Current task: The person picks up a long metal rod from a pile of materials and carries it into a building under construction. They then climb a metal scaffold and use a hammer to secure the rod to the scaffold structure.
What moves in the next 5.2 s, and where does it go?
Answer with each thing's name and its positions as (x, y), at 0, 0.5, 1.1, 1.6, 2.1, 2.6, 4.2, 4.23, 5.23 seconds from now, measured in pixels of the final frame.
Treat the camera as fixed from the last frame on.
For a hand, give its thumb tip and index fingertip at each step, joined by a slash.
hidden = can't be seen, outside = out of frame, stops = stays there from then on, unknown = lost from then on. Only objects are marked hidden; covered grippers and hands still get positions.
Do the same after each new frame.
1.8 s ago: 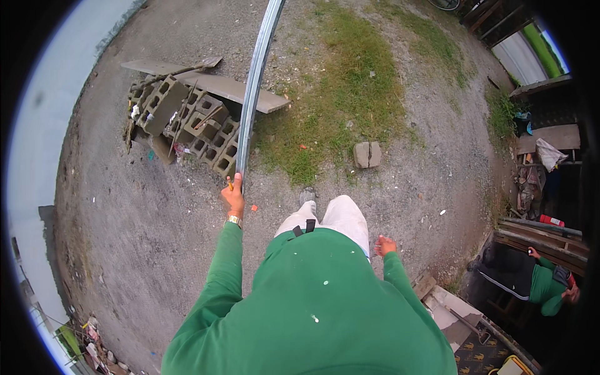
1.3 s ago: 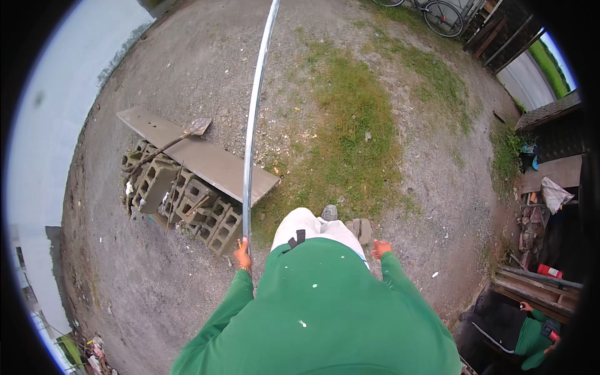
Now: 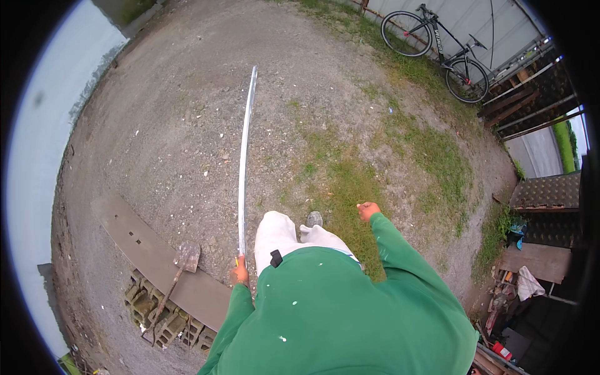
long silver metal rod: (243, 164) (221, 107) (218, 43) (210, 13) outside outside outside outside outside
yellow pencil: (236, 263) (214, 181) (206, 87) (199, 39) (201, 13) (208, 2) outside outside hidden
left hand: (242, 256)/(243, 271) (218, 171)/(221, 190) (209, 79)/(208, 96) (203, 33)/(201, 45) (205, 9)/(203, 17) outside/(211, 5) outside outside outside
right hand: (357, 205)/(359, 210) (335, 155)/(336, 162) (289, 44)/(292, 49) (283, 23)/(287, 25) (271, 0)/(273, 2) outside outside outside outside

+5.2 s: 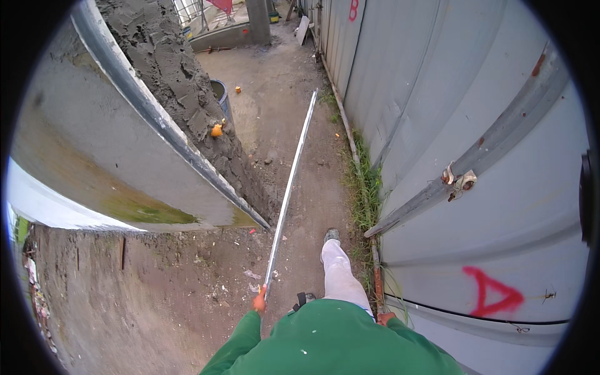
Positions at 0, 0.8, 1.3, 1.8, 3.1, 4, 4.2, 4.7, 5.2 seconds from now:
long silver metal rod: (286, 197) (292, 111) (273, 82) (255, 65) (210, 53) (184, 48) (178, 51) (162, 48) (158, 51)
left hand: (264, 287)/(266, 302) (276, 183)/(274, 202) (272, 131)/(278, 145) (262, 99)/(266, 106) (226, 61)/(231, 62) (199, 49)/(203, 48) (195, 50)/(199, 50) (175, 49)/(178, 48) (169, 50)/(173, 48)
right hand: (374, 317)/(376, 319) (363, 167)/(366, 172) (359, 142)/(362, 147) (323, 75)/(325, 78) (263, 46)/(266, 47) (220, 35)/(221, 37) (215, 36)/(216, 37) (209, 31)/(211, 31) (187, 36)/(188, 37)

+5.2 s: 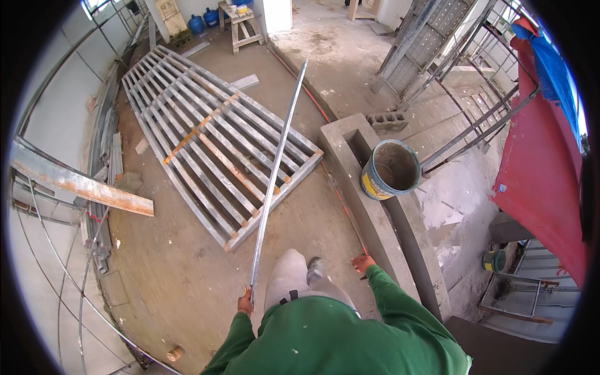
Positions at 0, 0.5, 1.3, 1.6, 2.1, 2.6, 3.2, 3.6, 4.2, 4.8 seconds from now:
long silver metal rod: (273, 178) (273, 127) (277, 63) (285, 59) (295, 29) (304, 8) outside outside outside outside
left hand: (249, 286)/(252, 301) (247, 215)/(248, 234) (255, 113)/(255, 130) (263, 113)/(260, 109) (278, 53)/(273, 67) (289, 23)/(289, 30) (295, 9)/(298, 9) (301, 2)/(304, 2) outside outside
right hand: (352, 260)/(352, 263) (362, 237)/(362, 243) (351, 110)/(351, 116) (350, 78)/(350, 83) (355, 84)/(356, 88) (347, 22)/(347, 25) (354, 23)/(356, 26) (344, 5)/(346, 7) outside outside

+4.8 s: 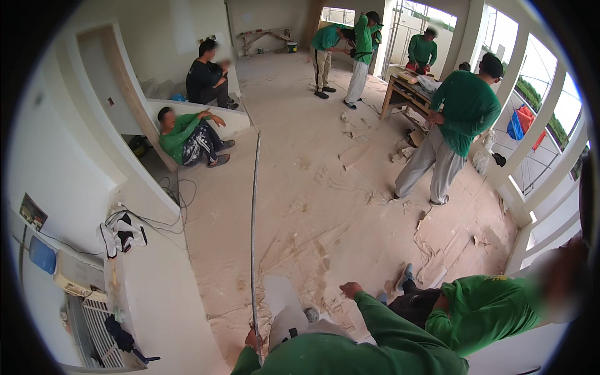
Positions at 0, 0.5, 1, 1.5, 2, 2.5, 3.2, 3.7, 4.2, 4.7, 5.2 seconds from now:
long silver metal rod: (252, 239) (251, 175) (255, 124) (260, 96) (255, 78) (260, 64) (262, 39) (268, 29) (275, 23) (284, 21) (293, 19)
yellow pencil: hidden hidden hidden hidden hidden hidden (265, 57) (269, 48) (274, 39) (279, 34) (284, 30)
left hand: (250, 325)/(255, 339) (247, 246)/(252, 257) (248, 169)/(251, 178) (257, 131)/(260, 135) (254, 101)/(257, 103) (263, 85)/(261, 88) (265, 57)/(267, 58) (270, 48)/(271, 49) (274, 39)/(275, 40) (283, 34)/(282, 35) (285, 31)/(284, 32)
right hand: (337, 288)/(341, 291) (340, 255)/(347, 263) (330, 180)/(333, 188) (323, 130)/(326, 134) (316, 123)/(317, 125) (293, 72)/(293, 74) (298, 68)/(301, 70) (296, 60)/(299, 63) (301, 61)/(302, 63) (301, 55)/(302, 58) (296, 52)/(295, 55)

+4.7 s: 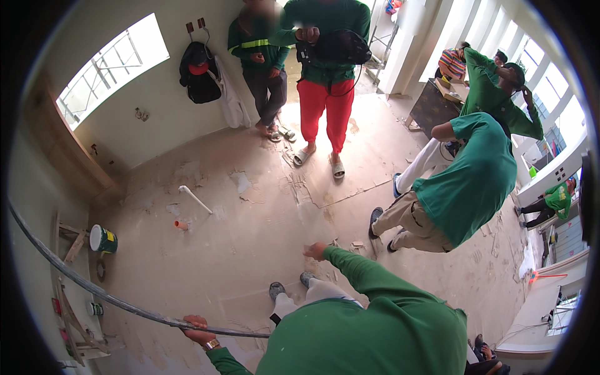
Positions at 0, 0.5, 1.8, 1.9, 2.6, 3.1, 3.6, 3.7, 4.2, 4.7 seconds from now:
long silver metal rod: (84, 284) (77, 225) (166, 148) (206, 124) (308, 115) (329, 76) (341, 50) (344, 49) (338, 32) (336, 31)
yellow pencil: (205, 346) (158, 309) hidden hidden hidden (290, 144) (319, 97) (324, 92) hidden hidden
left hand: (181, 319)/(194, 325) (164, 305)/(174, 314) (224, 303)/(237, 315) (235, 295)/(247, 309) (272, 218)/(275, 236) (295, 139)/(294, 154) (322, 93)/(323, 105) (327, 88)/(327, 99) (332, 62)/(334, 70) (335, 52)/(337, 58)
right hand: (304, 255)/(311, 254) (302, 271)/(308, 276) (334, 279)/(335, 285) (342, 281)/(342, 288) (348, 220)/(348, 227) (365, 215)/(367, 225) (379, 150)/(381, 158) (383, 145)/(385, 153) (382, 139)/(385, 146) (376, 78)/(378, 83)

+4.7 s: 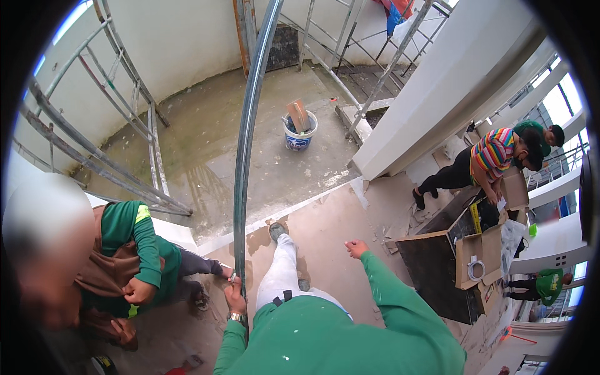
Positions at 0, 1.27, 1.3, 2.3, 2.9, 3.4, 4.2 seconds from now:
long silver metal rod: (246, 136) (231, 21) (233, 19) (290, 1) (285, 14) (285, 22) (308, 16)
yellow pencil: hidden hidden hidden hidden (274, 18) (290, 13) (317, 6)
left hand: (234, 277)/(242, 292) (220, 68)/(218, 76) (220, 65)/(219, 73) (247, 28)/(243, 35) (278, 16)/(272, 23) (306, 5)/(307, 12) (318, 3)/(317, 9)
right hand: (345, 244)/(347, 248) (290, 107)/(295, 113) (290, 107)/(296, 112) (292, 75)/(291, 82) (274, 79)/(271, 84) (262, 85)/(258, 89) (244, 90)/(239, 94)

